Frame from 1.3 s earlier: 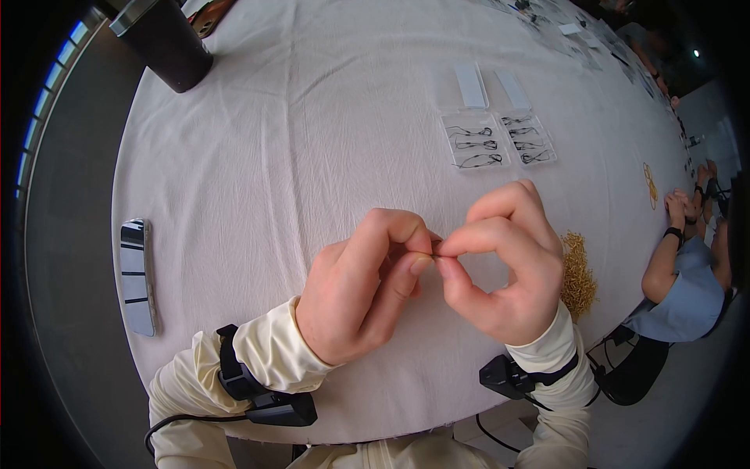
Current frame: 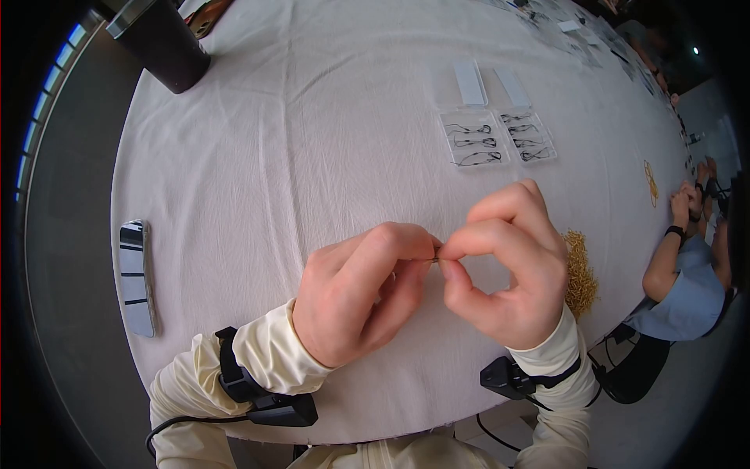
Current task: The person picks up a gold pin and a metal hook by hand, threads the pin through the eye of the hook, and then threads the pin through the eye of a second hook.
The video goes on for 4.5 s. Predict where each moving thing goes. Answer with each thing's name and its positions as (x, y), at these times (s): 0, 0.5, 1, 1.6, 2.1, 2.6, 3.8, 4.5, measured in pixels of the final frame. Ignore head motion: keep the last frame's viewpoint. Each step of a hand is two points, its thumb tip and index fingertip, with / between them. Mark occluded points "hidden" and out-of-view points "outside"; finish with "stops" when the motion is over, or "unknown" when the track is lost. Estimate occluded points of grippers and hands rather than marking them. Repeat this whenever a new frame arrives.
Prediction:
small gold pin: (437, 259) (425, 250) (442, 239) (456, 245) (430, 264) (429, 265) (427, 259) (422, 259)
dark metal hook: (431, 258) (427, 236) (436, 229) (440, 248) (417, 262) (418, 263) (411, 262) (408, 260)
left hand: (414, 264)/(422, 249) (404, 244)/(399, 225) (416, 258)/(423, 239) (405, 258)/(415, 231) (410, 273)/(408, 259) (409, 273)/(404, 259) stops
right hand: (454, 261)/(459, 254) (442, 266)/(447, 252) (445, 248)/(452, 236) (459, 252)/(462, 246) (443, 268)/(444, 261) (442, 268)/(445, 261) (438, 267)/(443, 256) (435, 265)/(440, 257)

